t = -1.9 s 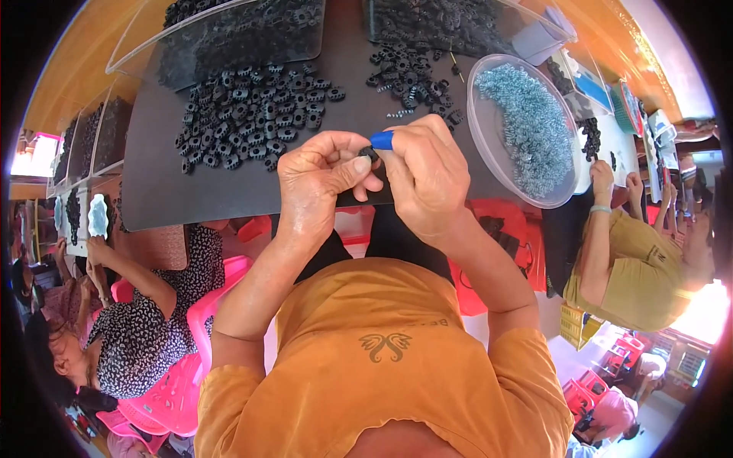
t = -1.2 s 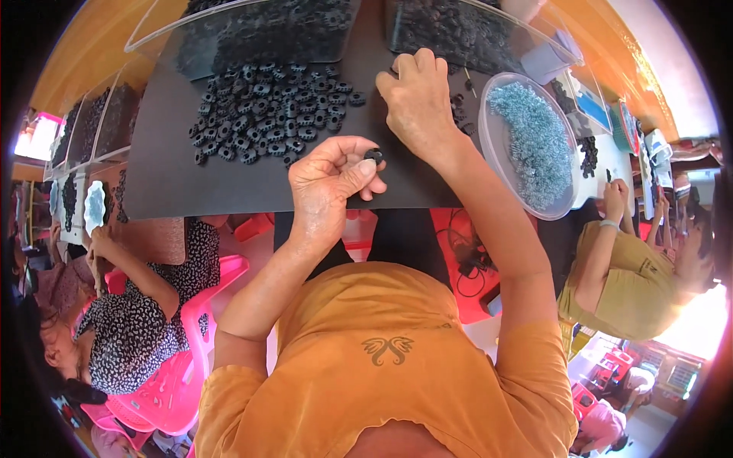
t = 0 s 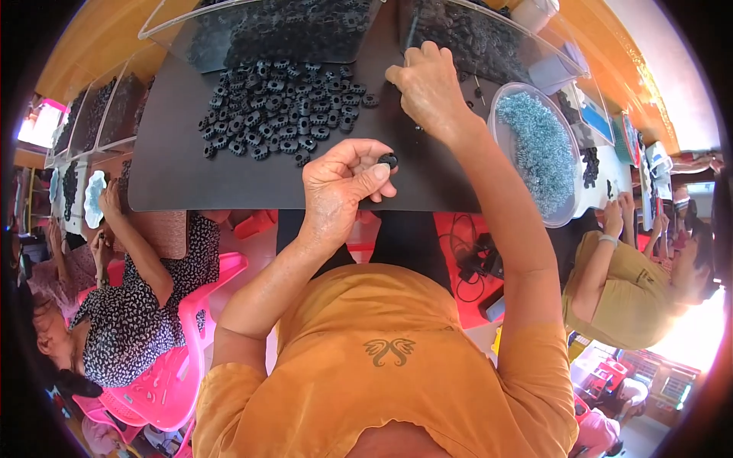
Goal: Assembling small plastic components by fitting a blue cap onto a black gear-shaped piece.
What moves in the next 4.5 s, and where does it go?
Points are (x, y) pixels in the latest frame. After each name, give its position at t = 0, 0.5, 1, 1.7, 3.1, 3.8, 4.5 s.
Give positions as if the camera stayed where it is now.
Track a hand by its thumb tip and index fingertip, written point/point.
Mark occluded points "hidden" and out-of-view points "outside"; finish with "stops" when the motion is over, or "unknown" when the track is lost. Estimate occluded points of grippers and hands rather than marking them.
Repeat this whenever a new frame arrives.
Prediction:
left hand: (387, 165)/(387, 151) (385, 164)/(386, 149) (387, 160)/(390, 147) (386, 162)/(389, 154) (385, 178)/(390, 171) (391, 160)/(394, 155) (393, 75)/(407, 67)
right hand: (408, 85)/(399, 83) (406, 93)/(407, 84) (412, 157)/(406, 143) (405, 161)/(403, 153) (427, 172)/(429, 161) (422, 171)/(421, 168) (418, 173)/(423, 163)

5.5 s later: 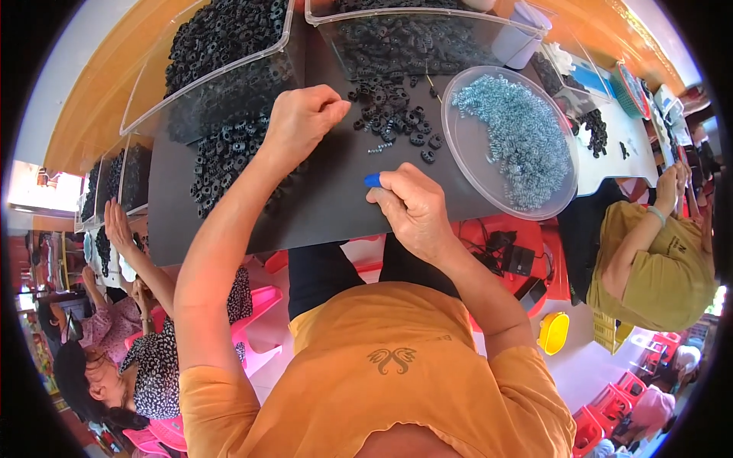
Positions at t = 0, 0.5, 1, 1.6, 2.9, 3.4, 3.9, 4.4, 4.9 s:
black gear-shaped piece: hidden (365, 174) (360, 184) (357, 190) (354, 189) (353, 193) (348, 184) stops
small translucent blue ribbed insert: (373, 150) (373, 150) (373, 150) (373, 150) (364, 176) hidden hidden hidden hidden
left hand: (342, 107)/(337, 109) (365, 177)/(363, 167) (363, 191)/(361, 176) (359, 198)/(357, 183) (358, 197)/(354, 183) (359, 198)/(357, 185) (352, 189)/(348, 179) stops
right hand: (378, 190)/(374, 184) (383, 182)/(385, 172) (388, 195)/(388, 182) (415, 173)/(411, 164) (386, 176)/(389, 169) (369, 200)/(364, 188) (379, 138)/(374, 132) (367, 126)/(363, 119) (368, 160)/(370, 146)

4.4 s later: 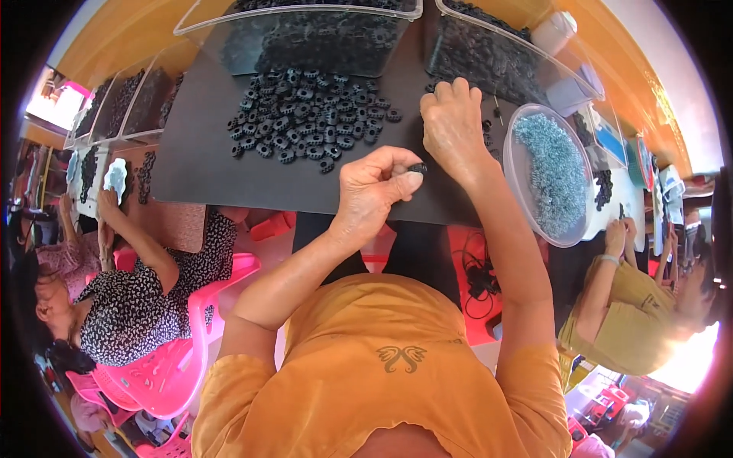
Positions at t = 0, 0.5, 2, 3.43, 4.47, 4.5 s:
left hand: (419, 176)/(420, 164) (417, 175)/(415, 161) (414, 178)/(419, 170) (417, 192)/(419, 184) (471, 176)/(481, 166) (472, 179)/(480, 167)
right hand: (433, 120)/(432, 112) (438, 150)/(443, 139) (435, 169)/(436, 167) (458, 185)/(462, 177) (451, 212)/(453, 205) (451, 212)/(453, 205)

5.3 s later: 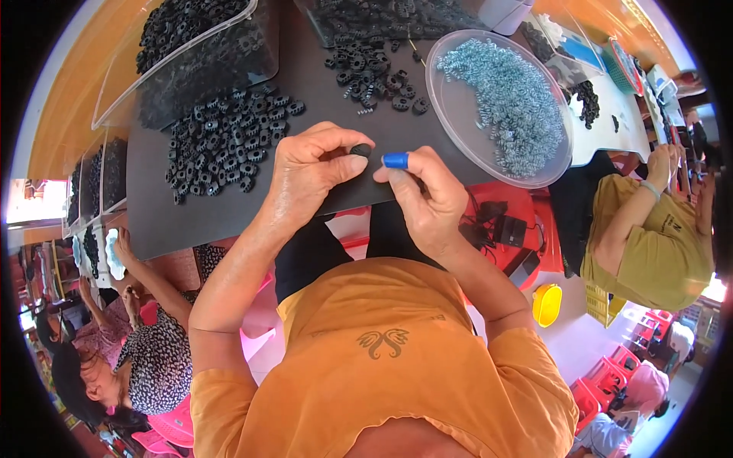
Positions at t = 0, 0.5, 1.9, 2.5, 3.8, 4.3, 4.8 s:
black gear-shaped piece: (361, 151) (341, 164) (328, 153) (328, 159) hidden (328, 154) (341, 151)
small translucent blue ribbed insert: (365, 111) (365, 111) hidden (331, 155) hidden hidden hidden
left hand: (363, 165)/(368, 146) (351, 170)/(350, 150) (325, 155)/(324, 147) (329, 158)/(326, 149) unknown
right hand: (391, 173)/(391, 166) (372, 181)/(362, 164) (389, 133)/(378, 125) (349, 158)/(351, 149) (358, 97)/(357, 90) (381, 75)/(381, 67) (356, 93)/(352, 86)

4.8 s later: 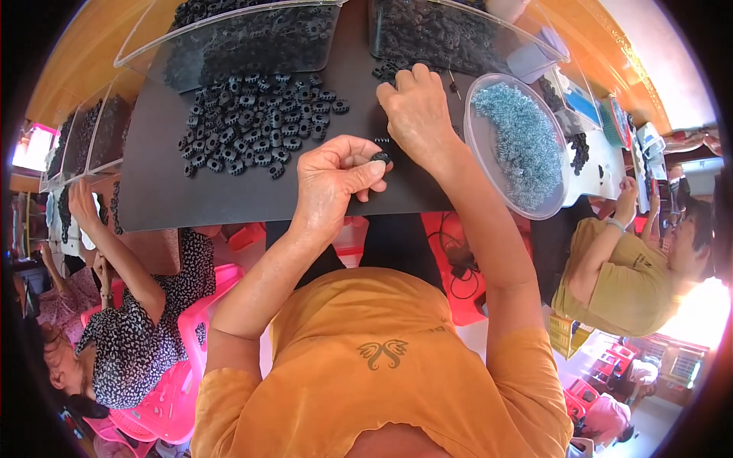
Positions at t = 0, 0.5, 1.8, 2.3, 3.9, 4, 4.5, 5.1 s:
left hand: (382, 159)/(381, 153) (372, 154)/(373, 149) (378, 168)/(377, 158) (377, 169)/(373, 160) (398, 65)/(407, 56) outside (397, 125)/(409, 111) (387, 135)/(389, 119)
right hand: (394, 107)/(391, 99) (406, 123)/(401, 112) (399, 164)/(397, 150) (389, 166)/(397, 160) (412, 167)/(412, 159) (418, 165)/(418, 158) (414, 168)/(413, 161) (414, 171)/(412, 163)

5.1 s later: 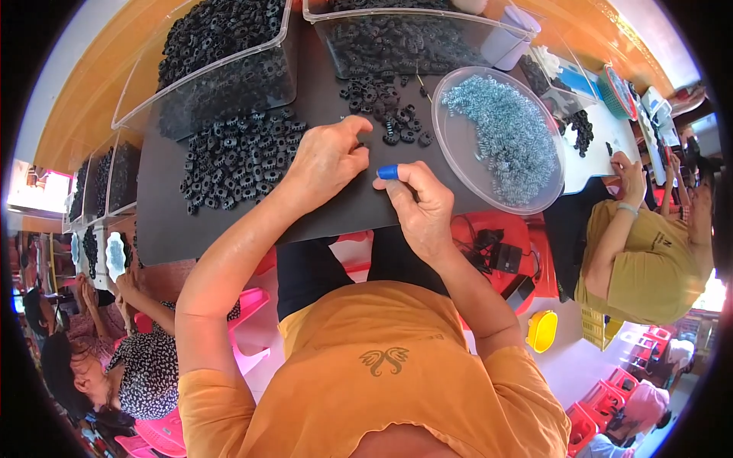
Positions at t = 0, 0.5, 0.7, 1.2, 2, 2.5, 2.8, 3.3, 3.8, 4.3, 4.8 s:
black gear-shaped piece: hidden (355, 168) (347, 176) (326, 176) (331, 171) (338, 184) (343, 182) (344, 176) (344, 177) (341, 178) (338, 181)
small translucent blue ribbed insert: (352, 114) (352, 114) (352, 114) (350, 133) (345, 173) hidden hidden hidden hidden hidden hidden
left hand: (363, 152)/(363, 136) (356, 164)/(357, 150) (347, 173)/(351, 163) (323, 174)/(328, 164) (328, 172)/(332, 163) (338, 184)/(340, 174) (344, 184)/(348, 173) (341, 177)/(345, 168) (341, 180)/(346, 171) stops
right hand: (391, 183)/(386, 177) (374, 181)/(371, 172) (372, 170)/(368, 161) (358, 129)/(354, 123) (357, 176)/(358, 167) (350, 180)/(349, 173) (350, 174)/(362, 184) (371, 120)/(372, 115) (370, 138)/(367, 128) (361, 142)/(363, 132) (355, 152)/(363, 147)

